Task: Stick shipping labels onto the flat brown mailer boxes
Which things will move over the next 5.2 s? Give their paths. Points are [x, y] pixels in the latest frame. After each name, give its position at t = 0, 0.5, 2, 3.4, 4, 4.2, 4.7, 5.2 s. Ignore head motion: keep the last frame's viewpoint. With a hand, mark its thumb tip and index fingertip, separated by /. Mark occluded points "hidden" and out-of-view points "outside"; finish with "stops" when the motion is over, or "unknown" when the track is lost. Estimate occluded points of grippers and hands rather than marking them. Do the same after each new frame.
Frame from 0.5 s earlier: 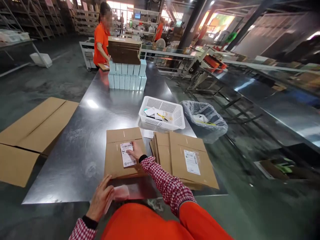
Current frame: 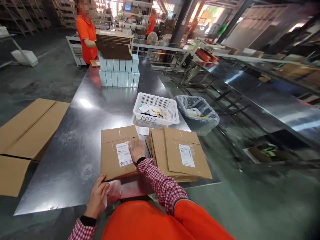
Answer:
flat brown mailer box: [121, 152] [154, 151] [172, 154] hidden hidden hidden hidden hidden
flat brown mailer box: hidden [118, 154] [118, 154] [176, 153] [181, 153] stops
white shipping label: [125, 153] [158, 154] [172, 155] hidden hidden hidden hidden hidden
white shipping label: hidden hidden [127, 156] [175, 155] [183, 156] stops
white shipping label: hidden hidden hidden hidden [110, 189] [110, 188] [126, 154] [123, 156]
left hand: [108, 186]/[111, 187] [109, 190]/[111, 187] [106, 191]/[106, 189] [107, 202]/[113, 197] [108, 194]/[106, 186] [109, 189]/[106, 182] [103, 193]/[105, 192] [107, 188]/[110, 190]
right hand: [126, 152]/[129, 144] [175, 148]/[173, 148] [125, 151]/[127, 145] [165, 154]/[168, 146] [114, 191]/[112, 189] [115, 188]/[115, 186] [127, 149]/[129, 145] [121, 155]/[128, 142]

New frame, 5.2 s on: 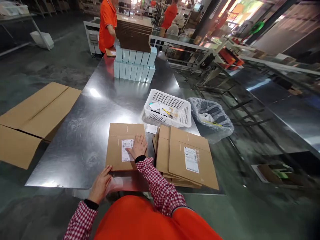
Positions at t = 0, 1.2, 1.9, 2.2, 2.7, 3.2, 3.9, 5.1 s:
strip of shipping labels: [114, 185] [122, 190] [113, 186] [112, 185] [117, 185] [113, 184] [112, 184] [103, 190]
flat brown mailer box: hidden [126, 147] [126, 147] [126, 147] [126, 147] [126, 147] [131, 150] [185, 155]
white shipping label: [127, 150] [186, 159] [186, 159] [186, 159] [186, 159] [186, 159] [186, 159] hidden
white shipping label: hidden hidden [113, 180] [112, 181] [128, 150] [128, 152] [135, 151] [184, 156]
left hand: [109, 177]/[112, 180] [111, 188]/[117, 184] [113, 186]/[111, 178] [115, 180]/[109, 172] [110, 181]/[111, 180] [111, 175]/[113, 177] [107, 179]/[112, 177] [104, 185]/[102, 174]
right hand: [126, 149]/[134, 137] [169, 166]/[168, 153] [118, 186]/[117, 179] [119, 180]/[120, 181] [131, 146]/[132, 140] [121, 154]/[124, 142] [153, 149]/[153, 142] [110, 188]/[109, 181]

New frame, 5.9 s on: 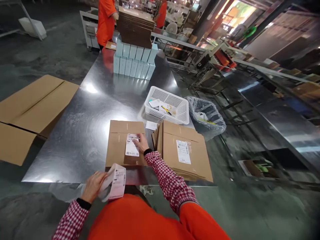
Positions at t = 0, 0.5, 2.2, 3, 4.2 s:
strip of shipping labels: [114, 183] [115, 178] [112, 177] [156, 191] [134, 194]
flat brown mailer box: [126, 143] [126, 143] [125, 143] [187, 149] [189, 151]
white shipping label: [133, 145] [129, 145] [126, 146] [192, 152] [192, 152]
left hand: [107, 175]/[109, 175] [111, 171]/[113, 174] [109, 167]/[108, 167] [156, 184]/[152, 175] [134, 195]/[128, 187]
right hand: [134, 139]/[135, 135] [121, 147]/[124, 137] [140, 158]/[143, 148] [194, 151]/[194, 144] [138, 194]/[134, 185]

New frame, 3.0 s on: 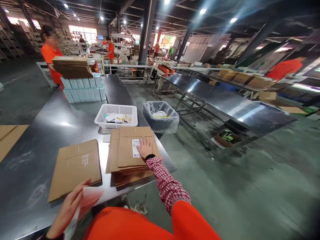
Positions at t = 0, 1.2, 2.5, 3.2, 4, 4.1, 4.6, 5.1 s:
strip of shipping labels: [89, 199] [56, 212] [67, 210] [60, 205] [38, 209] [37, 209] [49, 201] [58, 206]
flat brown mailer box: [77, 168] [77, 168] [77, 168] [77, 164] [130, 147] stops
white shipping label: hidden [60, 206] [83, 169] [81, 168] [132, 149] stops
white shipping label: hidden hidden hidden hidden [52, 211] [52, 208] [57, 201] [83, 171]
left hand: [84, 191]/[90, 185] [52, 212]/[51, 208] [62, 206]/[61, 213] [53, 199]/[59, 200] [15, 198]/[18, 186] [25, 209]/[32, 189] [46, 197]/[49, 192] [51, 203]/[53, 209]
right hand: [138, 147]/[139, 141] [58, 210]/[61, 203] [77, 167]/[84, 156] [95, 158]/[99, 151] [46, 208]/[45, 211] [50, 205]/[49, 206] [52, 198]/[55, 195] [82, 159]/[84, 161]

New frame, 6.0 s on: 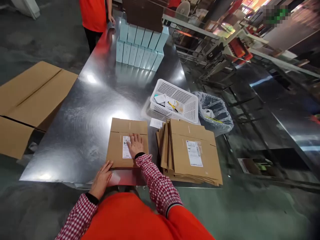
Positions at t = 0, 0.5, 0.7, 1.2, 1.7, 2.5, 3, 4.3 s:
strip of shipping labels: [114, 179] [113, 175] [123, 187] [132, 216] [121, 199] [113, 178] [114, 181] [111, 176]
flat brown mailer box: [128, 142] [127, 143] [163, 142] [199, 148] stops
white shipping label: [129, 147] [128, 146] [165, 146] [200, 151] stops
white shipping label: hidden hidden hidden hidden [118, 188] [114, 174] [136, 145] [125, 146]
left hand: [111, 174]/[112, 179] [108, 169]/[110, 169] [115, 187]/[121, 184] [122, 220]/[130, 205] [122, 197]/[118, 187] [113, 177]/[108, 165] [108, 176]/[109, 178] [106, 168]/[109, 168]
right hand: [127, 144]/[129, 136] [146, 147]/[150, 139] [190, 147]/[190, 139] [141, 229]/[128, 221] [130, 199]/[125, 197] [117, 177]/[117, 175] [141, 142]/[141, 141] [142, 149]/[145, 145]

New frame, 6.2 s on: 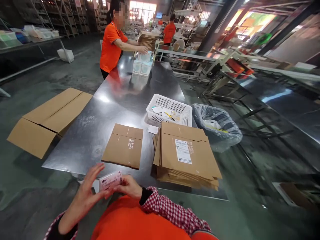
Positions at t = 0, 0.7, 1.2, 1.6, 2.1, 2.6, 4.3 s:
strip of shipping labels: [110, 182] [109, 169] [110, 176] [107, 176] [106, 170] [109, 169] [110, 171]
flat brown mailer box: [123, 146] [123, 146] [123, 146] [123, 146] [124, 146] [123, 142] [179, 148]
white shipping label: [110, 181] [108, 163] [122, 145] [122, 145] [123, 147] [122, 144] [177, 150]
left hand: [107, 187]/[105, 169] [109, 167]/[109, 167] [105, 168]/[104, 172] [105, 168]/[105, 173] [104, 161]/[107, 163] [106, 161]/[108, 163] [108, 173]/[108, 170]

